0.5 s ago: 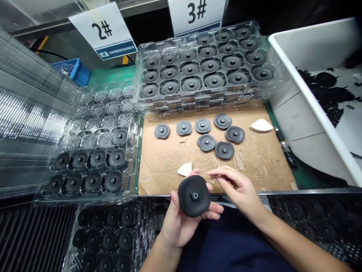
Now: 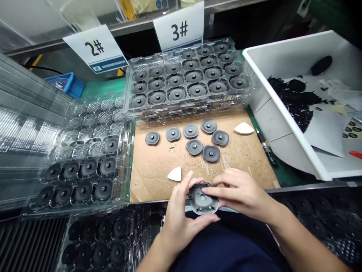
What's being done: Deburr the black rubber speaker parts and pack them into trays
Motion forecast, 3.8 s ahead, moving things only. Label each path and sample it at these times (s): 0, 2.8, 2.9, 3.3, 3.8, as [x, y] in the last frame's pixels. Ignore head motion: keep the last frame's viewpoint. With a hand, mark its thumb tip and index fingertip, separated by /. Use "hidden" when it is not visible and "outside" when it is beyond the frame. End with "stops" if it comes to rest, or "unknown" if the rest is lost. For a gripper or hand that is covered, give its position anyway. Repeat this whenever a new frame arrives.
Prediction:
black rubber speaker disc: hidden hidden [298, 169] [213, 204] [137, 194]
left hand: [213, 217]/[191, 178] [198, 198]/[202, 186] [245, 228]/[234, 189] [218, 236]/[208, 199] [124, 203]/[133, 183]

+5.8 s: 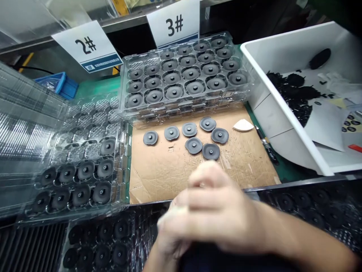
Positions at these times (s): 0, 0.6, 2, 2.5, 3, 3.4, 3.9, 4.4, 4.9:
cream wedge sponge: [165, 219] [196, 188] [216, 189] [197, 188] [148, 189] [177, 176] [141, 188] [189, 185] [217, 183]
black rubber speaker disc: hidden [162, 204] [198, 206] [195, 206] [168, 203] [143, 203] [154, 204] [207, 233] [209, 214]
left hand: [181, 208]/[191, 186] [143, 215]/[162, 183] [182, 218]/[194, 181] [186, 214]/[199, 183] [154, 213]/[171, 184] [129, 218]/[144, 186] [152, 211]/[163, 179] [194, 212]/[216, 204] [195, 210]/[220, 193]
right hand: [186, 221]/[172, 230] [198, 187]/[191, 179] [218, 182]/[208, 178] [199, 194]/[182, 195] [166, 189]/[154, 192] [176, 176]/[172, 171] [151, 201]/[141, 191] [200, 235]/[189, 242] [220, 182]/[211, 179]

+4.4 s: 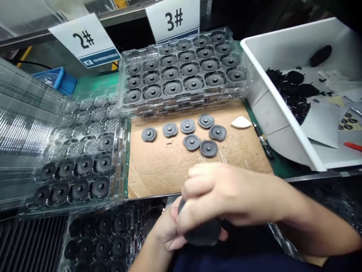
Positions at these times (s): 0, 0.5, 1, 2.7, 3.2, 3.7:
cream wedge sponge: [184, 179] [212, 177] hidden [162, 186] [200, 169] [156, 197]
black rubber speaker disc: [200, 223] [202, 206] [196, 211] hidden [177, 206] [185, 209]
left hand: [187, 203]/[210, 197] [188, 201]/[214, 186] [186, 199]/[200, 187] unknown
right hand: [192, 224]/[181, 231] [216, 177]/[207, 174] [200, 197]/[186, 200] [182, 196]/[164, 191] [201, 174]/[191, 165] [180, 197]/[161, 197]

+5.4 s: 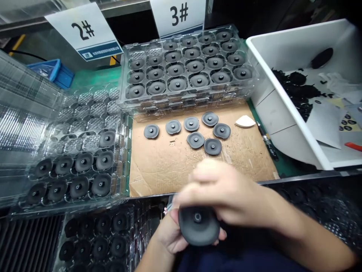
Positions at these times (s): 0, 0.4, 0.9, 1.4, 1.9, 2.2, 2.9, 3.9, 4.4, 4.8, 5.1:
cream wedge sponge: hidden [191, 184] [159, 219] [180, 183] [212, 172] [198, 203] [215, 190] [172, 197] [211, 201] [196, 189] [192, 158]
black rubber speaker disc: [199, 220] [178, 216] [195, 212] [211, 208] [192, 196] [186, 192] [184, 196] [193, 189] [194, 198] [200, 210] [193, 202]
left hand: [185, 205]/[209, 196] [158, 214]/[190, 192] unknown
right hand: [197, 199]/[180, 205] [195, 177]/[187, 178] [175, 219]/[161, 224] [201, 184]/[181, 190] [214, 174]/[204, 168] [203, 198]/[189, 198] [215, 190]/[206, 184] [201, 218]/[180, 202] [217, 204]/[198, 200] [200, 194]/[185, 200] [193, 157]/[181, 155]

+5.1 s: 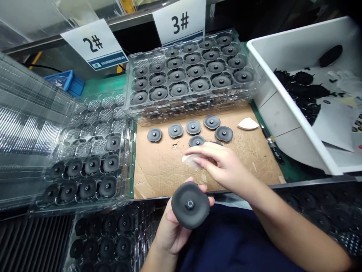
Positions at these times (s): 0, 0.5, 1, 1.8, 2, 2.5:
cream wedge sponge: [191, 160] [178, 166] stops
black rubber speaker disc: [190, 205] [168, 199] [191, 194] [221, 209] [227, 205] [224, 199]
left hand: [174, 211]/[192, 180] [148, 197]/[172, 179] [199, 209]/[163, 178] [229, 235]/[195, 172] [234, 232]/[202, 173] [226, 213]/[226, 191]
right hand: [192, 160]/[180, 158] [191, 171]/[182, 170] [210, 181]/[205, 179] [232, 220]/[235, 214] [248, 211]/[247, 211] [238, 205]/[237, 205]

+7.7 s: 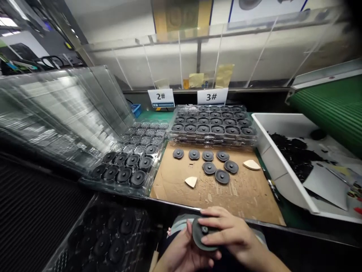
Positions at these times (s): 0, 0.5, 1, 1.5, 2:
cream wedge sponge: [191, 181] [191, 182] [173, 175] [199, 188] [180, 185]
black rubber speaker disc: [205, 233] [169, 179] [171, 171] [188, 176] [194, 179]
left hand: [191, 218]/[212, 228] [161, 186]/[169, 179] [172, 176]/[175, 171] [182, 181]/[187, 172] [194, 183]/[200, 183]
right hand: [215, 248]/[202, 244] [192, 179]/[189, 173] [179, 168]/[174, 163] [198, 180]/[190, 174] [196, 174]/[186, 176]

